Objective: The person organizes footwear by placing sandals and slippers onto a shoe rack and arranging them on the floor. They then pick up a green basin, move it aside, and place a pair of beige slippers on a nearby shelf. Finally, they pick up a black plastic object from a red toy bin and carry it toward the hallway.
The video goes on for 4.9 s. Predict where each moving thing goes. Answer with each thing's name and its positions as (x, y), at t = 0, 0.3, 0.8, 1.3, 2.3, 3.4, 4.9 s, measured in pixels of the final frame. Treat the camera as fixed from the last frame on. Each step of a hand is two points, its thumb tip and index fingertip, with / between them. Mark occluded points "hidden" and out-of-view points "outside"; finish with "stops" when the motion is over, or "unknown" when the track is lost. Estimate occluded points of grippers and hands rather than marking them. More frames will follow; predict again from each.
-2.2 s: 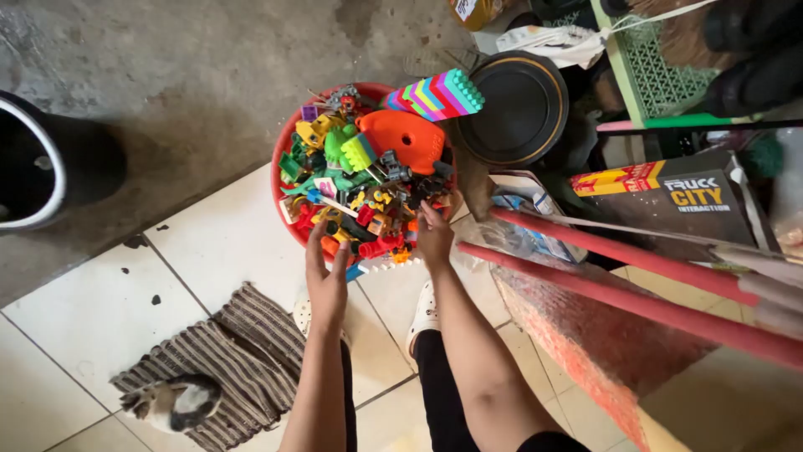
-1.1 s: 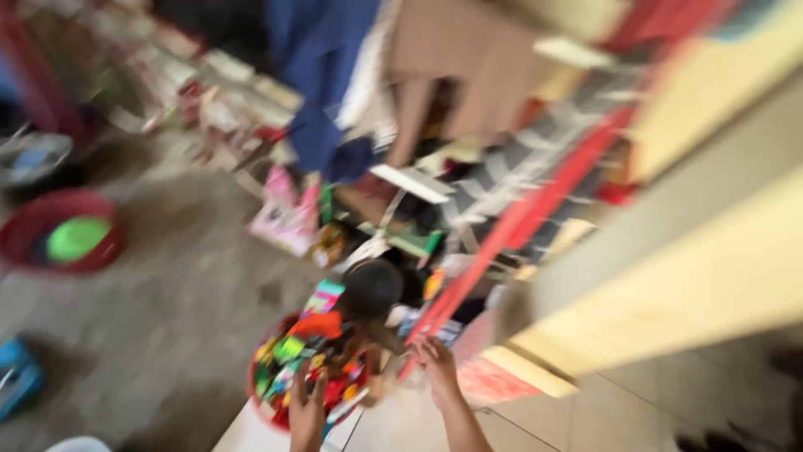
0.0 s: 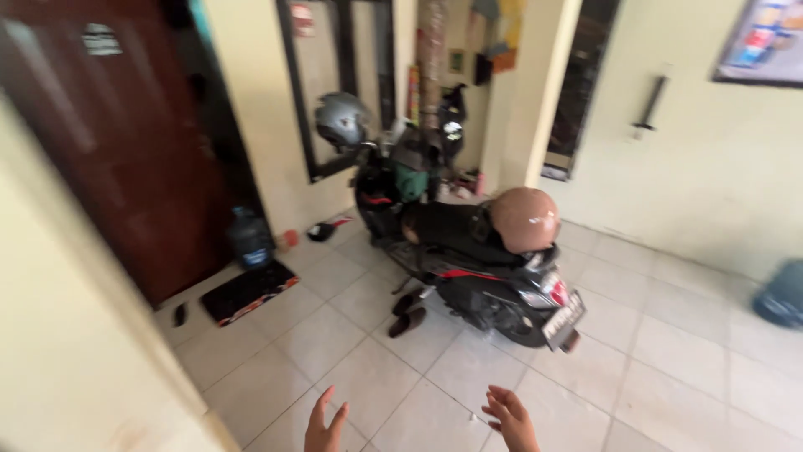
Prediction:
left hand: (345, 404)/(332, 387) (392, 352)/(386, 336) (513, 343)/(513, 331) (645, 297)/(644, 284) outside outside outside
right hand: (491, 396)/(488, 387) (508, 373)/(508, 366) (611, 407)/(615, 403) (727, 370)/(732, 372) outside outside outside

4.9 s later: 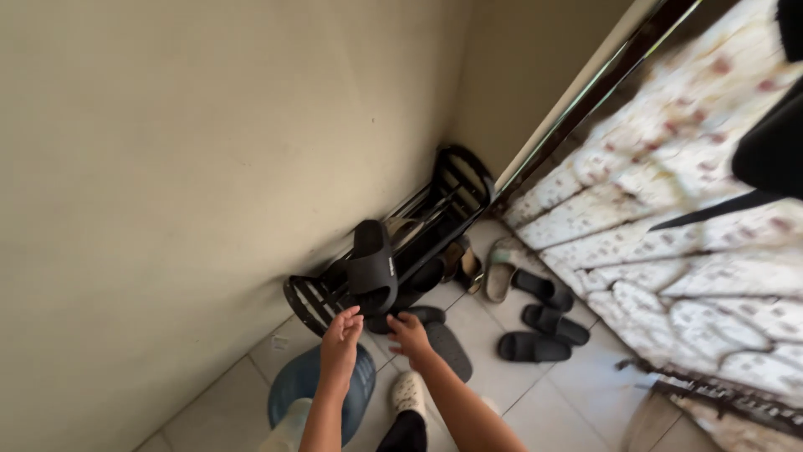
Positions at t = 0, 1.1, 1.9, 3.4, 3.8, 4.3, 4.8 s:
black slide sandal: (371, 266) (504, 277) (457, 217) (449, 230) stops
black slide sandal with white logo: hidden (339, 272) (339, 272) (339, 272) (351, 266) (376, 280) (443, 304)
dirty beige slide sandal: (401, 230) (401, 230) (406, 244) (404, 271) (408, 274) (420, 260) (440, 254)
left hand: (358, 318)/(357, 308) (428, 322)/(425, 313) (407, 255)/(405, 250) (382, 288)/(373, 284) (363, 292)/(352, 287) (408, 311)/(411, 306) (474, 355)/(473, 358)
right hand: (388, 317)/(399, 316) (535, 312)/(531, 316) (481, 240)/(476, 239) (432, 285)/(431, 278) (437, 285)/(436, 281) (447, 275)/(444, 272) (472, 260)/(472, 260)

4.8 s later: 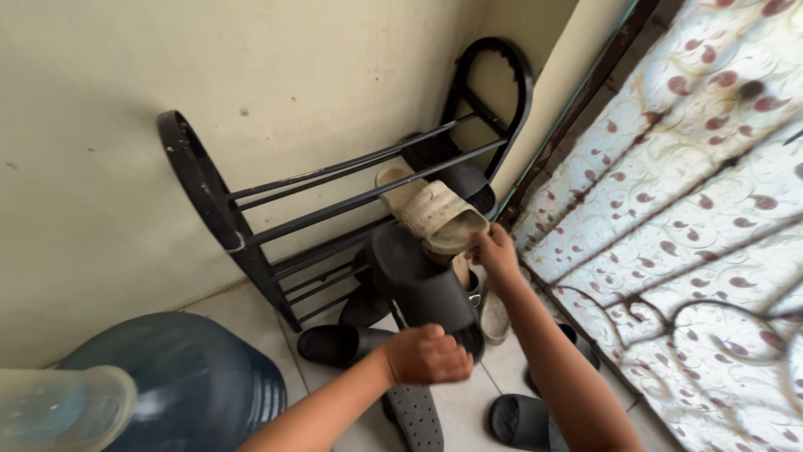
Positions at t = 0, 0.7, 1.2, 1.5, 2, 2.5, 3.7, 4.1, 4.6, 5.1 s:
black slide sandal with white logo: (422, 289) (468, 285) (478, 277) (485, 280) (499, 285) (480, 245) (414, 193) stops
dirty beige slide sandal: (432, 210) (455, 226) (288, 242) (294, 238) stops
dirty beige slide sandal: (494, 319) (494, 319) (494, 319) (494, 319) (494, 319) (494, 319) (494, 319) (503, 298) (517, 277) (463, 262)
left hand: (465, 363)/(463, 365) (493, 334)/(497, 333) (494, 331)/(495, 332) (496, 332)/(493, 330) (532, 343)/(529, 351) (511, 307)/(517, 309) (458, 237)/(455, 226) (448, 264)/(456, 257) (471, 288)/(457, 279) (417, 274)/(417, 274)
right hand: (476, 232)/(475, 234) (530, 240)/(524, 241) (323, 276)/(324, 272) (474, 244)/(469, 221) (698, 206)/(684, 182) (663, 208)/(653, 192) (529, 270)/(522, 266) (484, 323)/(499, 330) (498, 297)/(498, 301) (511, 278)/(509, 282)

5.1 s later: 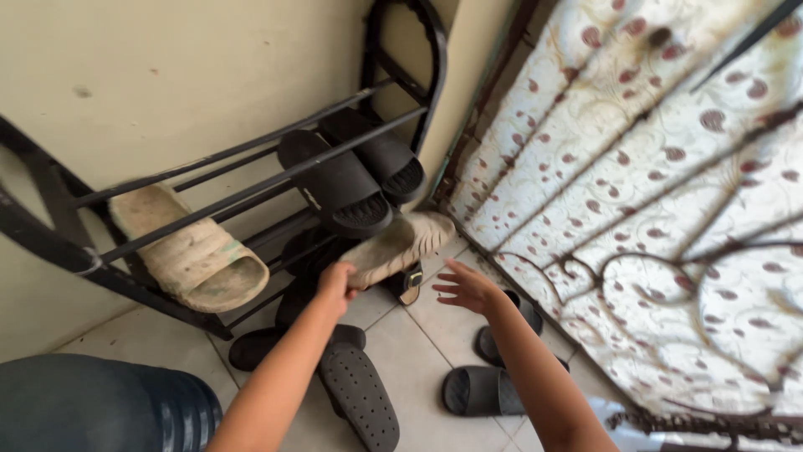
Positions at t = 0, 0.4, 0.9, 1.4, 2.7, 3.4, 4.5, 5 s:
dirty beige slide sandal: (397, 249) (369, 264) (388, 232) (402, 224) stops
tan sandal with black buckled strap: (364, 272) (364, 272) (364, 272) (364, 272) (438, 295) (361, 301) (251, 316) (250, 310)
tan sandal with black buckled strap: (409, 284) (409, 284) (409, 284) (409, 284) (466, 317) (441, 312) (294, 289) (308, 290)
black slip-on shoe: (299, 295) (299, 295) (299, 295) (318, 271) (344, 315) (360, 315) stops
left hand: (352, 265)/(353, 266) (297, 255)/(314, 265) (331, 277)/(329, 274) (319, 304)/(321, 290) (390, 323)/(396, 302) (366, 334)/(351, 305) (257, 309)/(216, 321) (245, 305)/(235, 299)
right hand: (448, 259)/(449, 262) (423, 258)/(416, 256) (390, 233)/(391, 218) (421, 222)/(407, 222) (442, 327)/(448, 311) (434, 318)/(424, 290) (311, 296)/(329, 281) (322, 325)/(320, 305)

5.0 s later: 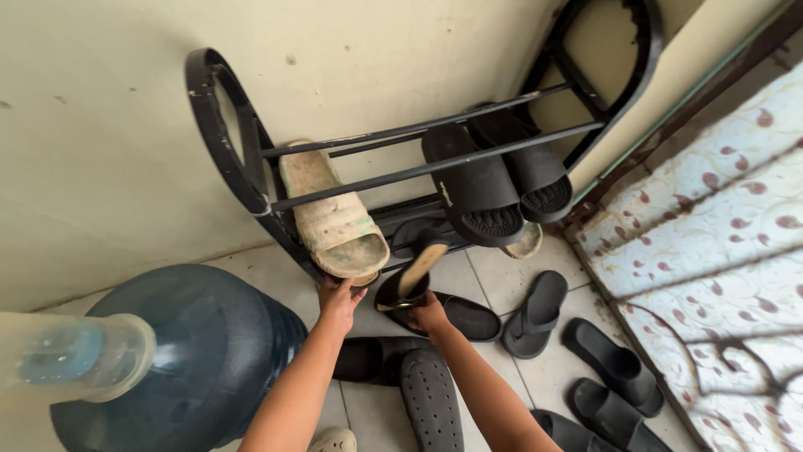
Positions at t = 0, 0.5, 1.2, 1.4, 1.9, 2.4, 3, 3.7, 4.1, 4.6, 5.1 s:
tan sandal with black buckled strap: (412, 277) (415, 280) (410, 294) (421, 303) (405, 272) (397, 245) (382, 236) (377, 231) (383, 230) (378, 218) (377, 229)
left hand: (354, 272)/(346, 264) (346, 276)/(342, 282) (354, 288)/(353, 287) (351, 275)/(354, 275) (385, 291)/(400, 308) (401, 280)/(390, 268) (385, 257)/(381, 256) (378, 258)/(371, 263) (409, 262)/(418, 275) (393, 265)/(400, 266) (395, 268)/(404, 268)
right hand: (412, 312)/(414, 292) (419, 281)/(425, 287) (397, 317)/(423, 299) (420, 334)/(439, 305) (409, 276)/(429, 273) (420, 264)/(441, 226) (463, 303)/(476, 270) (465, 302)/(472, 276) (476, 299)/(483, 275) (464, 297)/(470, 274) (469, 296)/(475, 274)

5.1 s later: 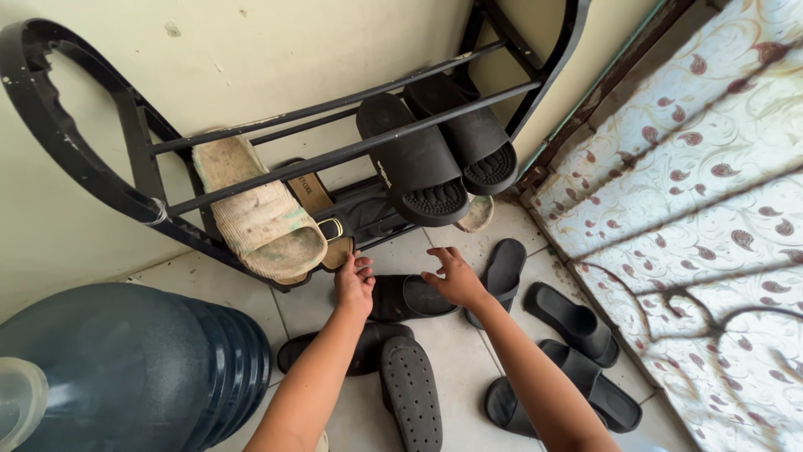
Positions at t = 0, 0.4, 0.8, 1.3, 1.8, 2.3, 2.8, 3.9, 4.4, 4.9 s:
black slip-on shoe: (400, 298) (400, 298) (400, 298) (400, 298) (400, 298) (400, 298) (400, 298) (400, 298) (388, 295) (457, 333)
black flip-flop: (369, 215) (369, 215) (369, 215) (375, 231) (423, 263) (434, 263) (398, 238) (396, 230) stops
black flip-flop: (499, 279) (499, 279) (499, 279) (499, 279) (501, 295) (467, 282) (438, 256) hidden (444, 227) (444, 227)
left hand: (348, 253)/(357, 252) (401, 272)/(385, 253) (394, 242)/(383, 229) (405, 251)/(392, 236) (427, 281)/(435, 269) (438, 286)/(431, 270) (411, 249)/(410, 237) (411, 288)/(418, 277) (391, 293)/(389, 293) (454, 331)/(450, 325)
right hand: (424, 275)/(429, 251) (427, 276)/(433, 254) (486, 310)/(492, 292) (474, 307)/(490, 277) (482, 297)/(487, 278) (457, 296)/(457, 260) (444, 251)/(442, 244) (492, 302)/(478, 290) (497, 334)/(488, 313) (489, 326)/(511, 305)

